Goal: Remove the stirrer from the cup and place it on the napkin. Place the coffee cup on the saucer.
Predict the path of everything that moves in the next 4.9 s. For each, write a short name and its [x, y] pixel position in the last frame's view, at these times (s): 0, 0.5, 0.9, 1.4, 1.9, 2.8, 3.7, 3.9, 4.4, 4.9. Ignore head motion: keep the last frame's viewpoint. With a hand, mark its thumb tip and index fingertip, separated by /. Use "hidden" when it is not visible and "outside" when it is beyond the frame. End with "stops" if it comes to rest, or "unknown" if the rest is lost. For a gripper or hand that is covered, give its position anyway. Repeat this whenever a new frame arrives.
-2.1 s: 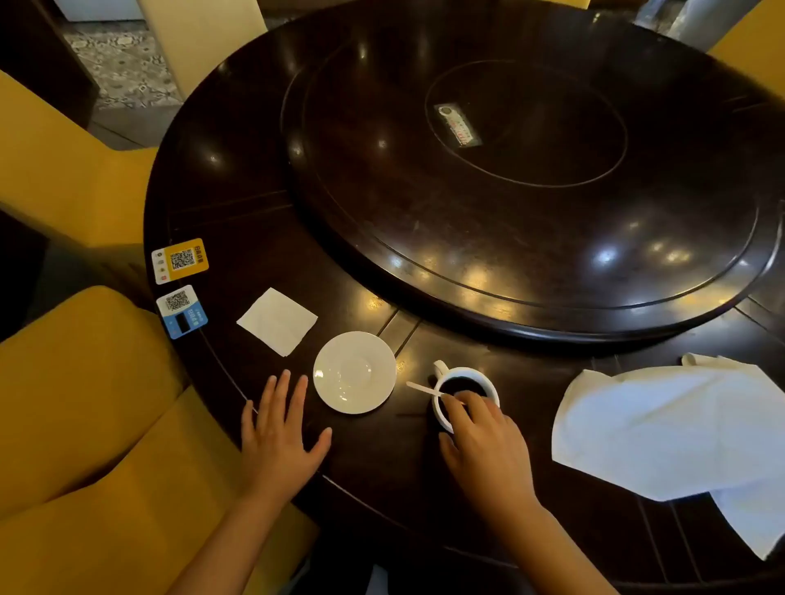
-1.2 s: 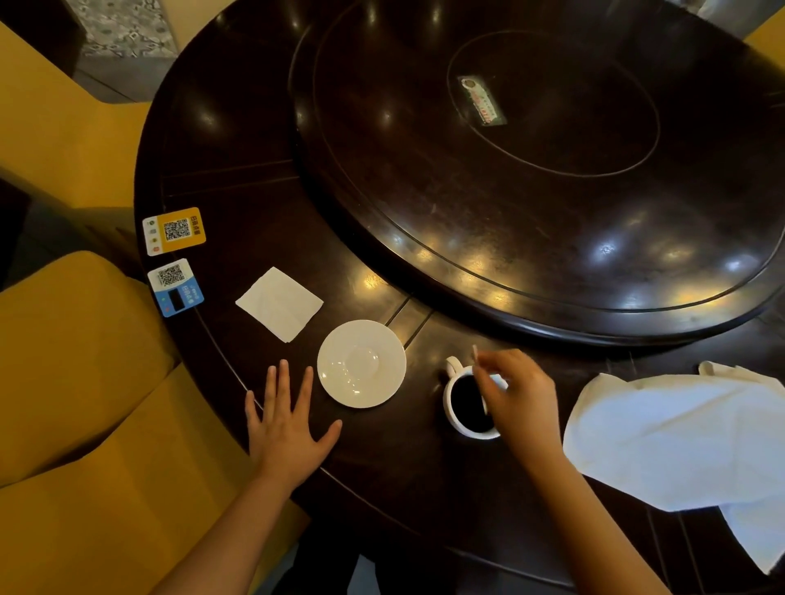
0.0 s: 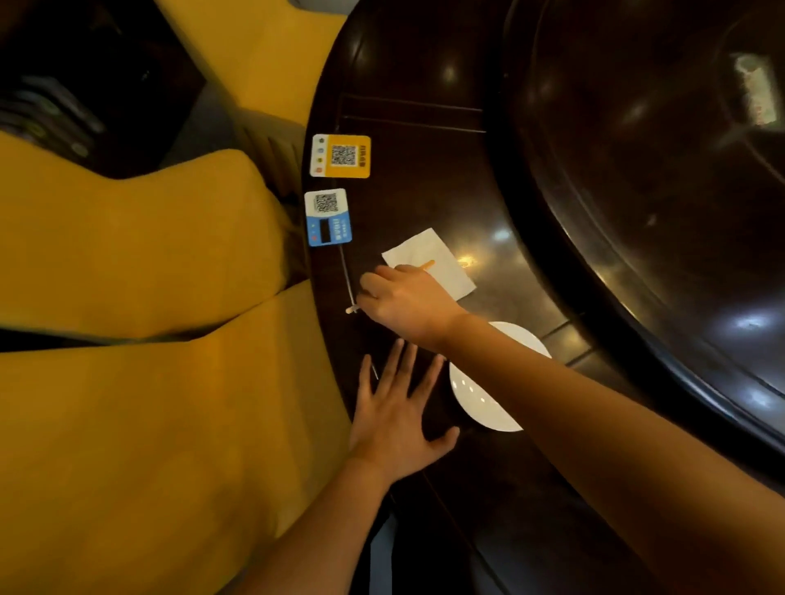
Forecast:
wooden stirrer: [390, 287] [385, 287] [403, 282] [411, 280] stops
white coffee cup: [657, 488] [657, 488] [657, 488] [657, 488] [637, 478] [513, 372] [499, 368] stops
left hand: [456, 422]/[431, 351] [454, 422]/[431, 352] [454, 420]/[433, 350] [454, 422]/[434, 352] [456, 421]/[434, 350] [454, 422]/[431, 353] [454, 422]/[432, 352] [454, 422]/[435, 351] [554, 513]/[551, 483] outside
right hand: [374, 305]/[374, 299] [376, 301]/[377, 291] [401, 302]/[400, 282] [454, 349]/[459, 315] [589, 502]/[642, 422] [480, 405]/[520, 325] [470, 399]/[503, 318] [472, 405]/[506, 322] [638, 552]/[645, 532] outside

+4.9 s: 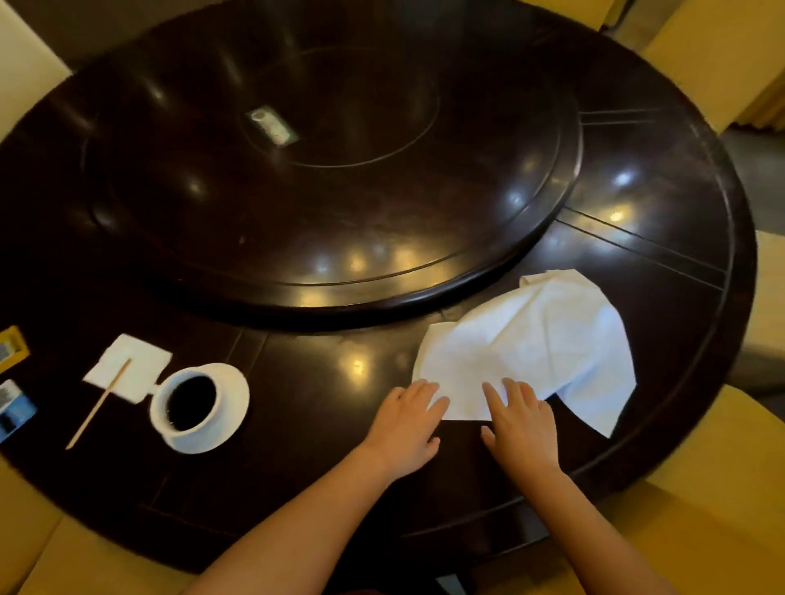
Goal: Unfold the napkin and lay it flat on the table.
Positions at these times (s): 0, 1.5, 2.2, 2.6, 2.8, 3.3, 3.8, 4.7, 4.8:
white cloth napkin: [537, 347] [365, 379] [337, 243] [368, 88] [364, 214] [387, 327] [396, 360] [399, 382] [398, 385]
left hand: [437, 431]/[445, 389] [274, 335]/[285, 348] [152, 71]/[178, 87] outside [221, 263]/[232, 250] [309, 442]/[308, 444] [318, 507]/[321, 499] [333, 455]/[309, 419] [306, 441]/[271, 415]
right hand: [483, 425]/[488, 382] [466, 352]/[456, 355] [490, 48]/[477, 54] outside [535, 222]/[525, 210] [507, 434]/[495, 420] [536, 488]/[528, 473] [475, 423]/[487, 385] [498, 401]/[520, 369]

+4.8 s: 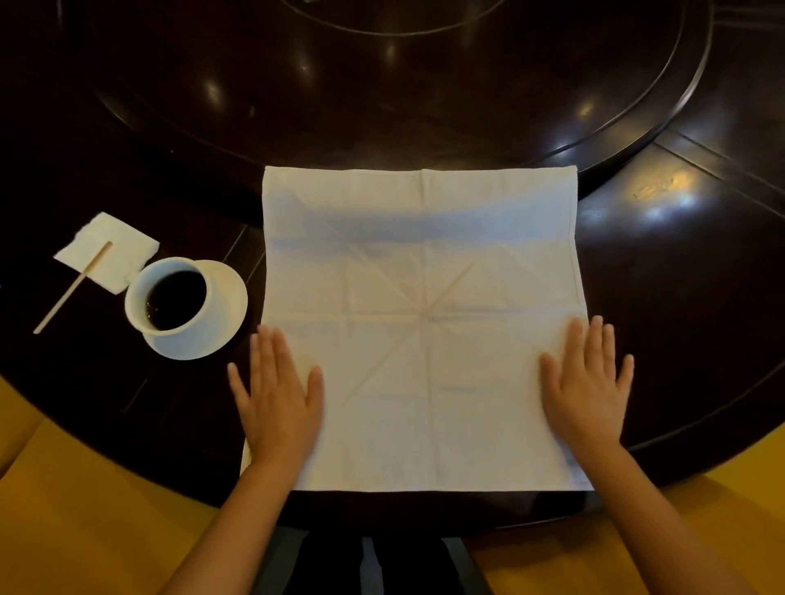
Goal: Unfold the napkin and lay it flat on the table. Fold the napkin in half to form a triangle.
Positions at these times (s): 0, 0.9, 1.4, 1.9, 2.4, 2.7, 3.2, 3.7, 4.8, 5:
white cloth napkin: [426, 319] [427, 342] [425, 343] [428, 343] [418, 338] [400, 328] [370, 291] [358, 282] [430, 376] [428, 380]
left hand: [311, 365]/[273, 330] [386, 315]/[361, 267] [488, 417]/[479, 362] [542, 489]/[527, 418] [442, 397]/[450, 401] [354, 322]/[358, 311] [268, 243]/[260, 229] [394, 350]/[366, 306] [412, 425]/[413, 378] [430, 410]/[419, 361]
right hand: [550, 353]/[583, 319] [485, 303]/[497, 260] [573, 554]/[529, 463] [586, 488]/[572, 468] [512, 340]/[503, 329] [453, 267]/[449, 261] [341, 181]/[344, 179] [398, 300]/[385, 264] [449, 426]/[466, 377] [433, 415]/[443, 369]

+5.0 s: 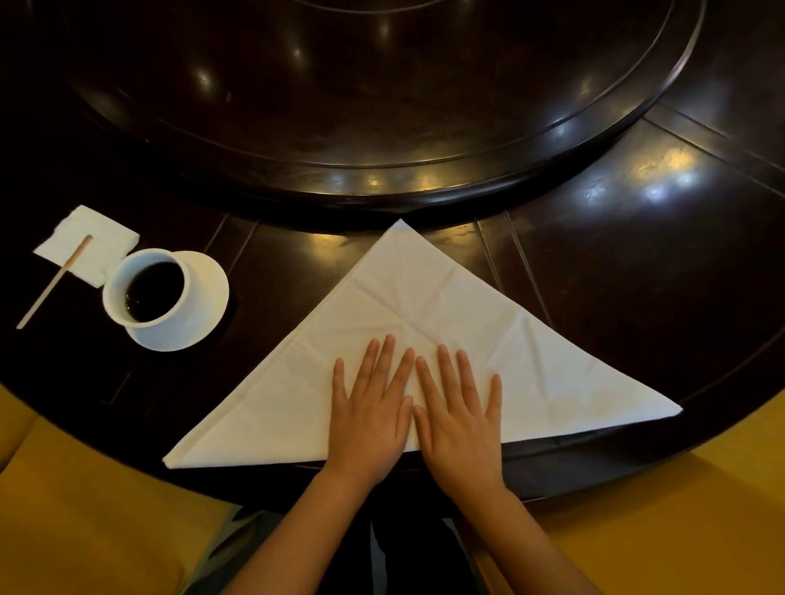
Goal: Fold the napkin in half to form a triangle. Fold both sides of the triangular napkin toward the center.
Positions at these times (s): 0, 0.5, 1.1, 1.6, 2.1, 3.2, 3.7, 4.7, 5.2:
white cloth napkin: [411, 362] [411, 362] [411, 362] [411, 362] [411, 362] [411, 362] [407, 372] [366, 360] [366, 358]
left hand: [414, 396]/[402, 348] [423, 405]/[401, 347] [417, 396]/[402, 342] [285, 409]/[276, 360] [389, 379]/[360, 329] [478, 389]/[458, 328] [479, 391]/[455, 334] [462, 381]/[428, 332] [457, 388]/[428, 334]
right hand: [416, 400]/[426, 355] [549, 392]/[558, 344] [447, 386]/[447, 339] [435, 391]/[439, 339] [390, 330]/[382, 289] [625, 400]/[657, 371] [625, 375]/[625, 365] [406, 226]/[407, 228] [408, 300]/[391, 268]

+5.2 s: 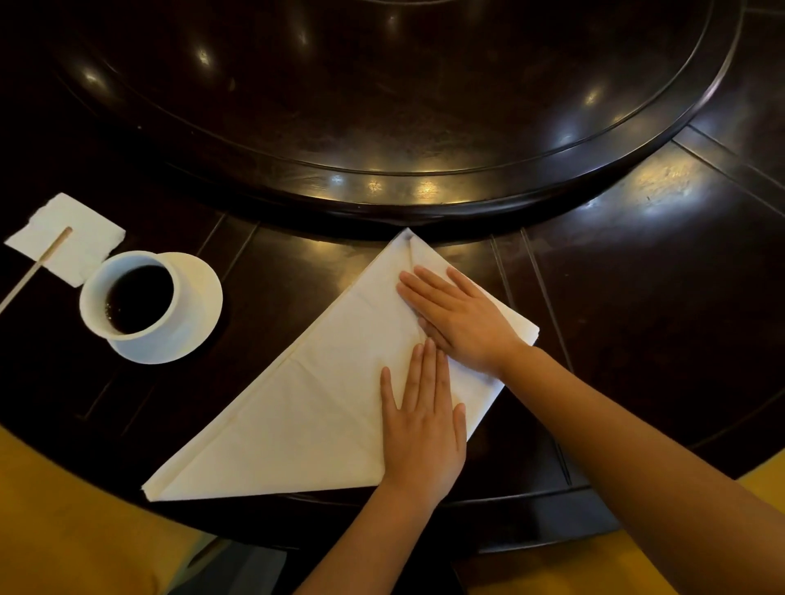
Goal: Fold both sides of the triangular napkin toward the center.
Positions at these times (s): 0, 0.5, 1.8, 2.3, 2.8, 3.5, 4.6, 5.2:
white cloth napkin: [370, 386] [370, 386] [370, 386] [383, 389] [370, 393] [377, 370] [415, 348] [415, 348]
left hand: [463, 416]/[436, 357] [447, 464]/[426, 396] [333, 451]/[315, 397] [208, 466]/[172, 436] [173, 479]/[171, 473] [294, 393]/[335, 388] [401, 362]/[405, 302] [421, 486]/[447, 425]
right hand: [417, 320]/[401, 284] [406, 293]/[406, 242] [348, 424]/[341, 362] [332, 426]/[324, 366] [326, 431]/[321, 365] [342, 379]/[337, 373] [409, 294]/[391, 255] [408, 293]/[392, 251]

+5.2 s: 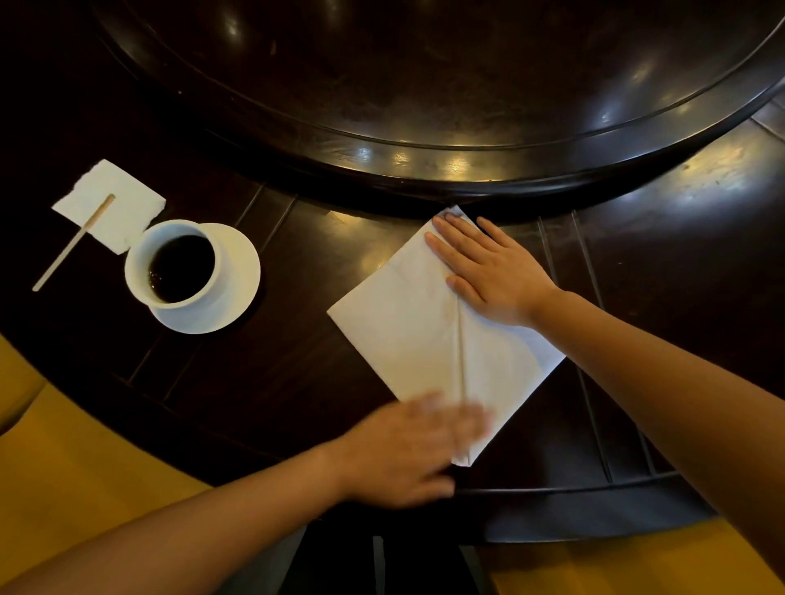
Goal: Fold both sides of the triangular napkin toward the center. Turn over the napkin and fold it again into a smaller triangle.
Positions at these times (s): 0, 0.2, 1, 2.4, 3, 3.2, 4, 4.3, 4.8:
white cloth napkin: [451, 331] [451, 331] [441, 369] [511, 172] [450, 353] stops
left hand: [455, 471]/[484, 412] [439, 305]/[416, 250] [359, 347]/[322, 295] [343, 142]/[360, 136] [422, 350]/[415, 293] [438, 338]/[433, 285] [452, 396]/[453, 331] [459, 475]/[497, 440] [440, 502]/[479, 438]
right hand: [448, 274]/[432, 230] [446, 277]/[434, 230] [459, 296]/[480, 242] [629, 192]/[641, 181] [458, 358]/[465, 309] [436, 341]/[439, 296] [445, 302]/[424, 263] [443, 290]/[426, 244] [448, 292]/[453, 240]

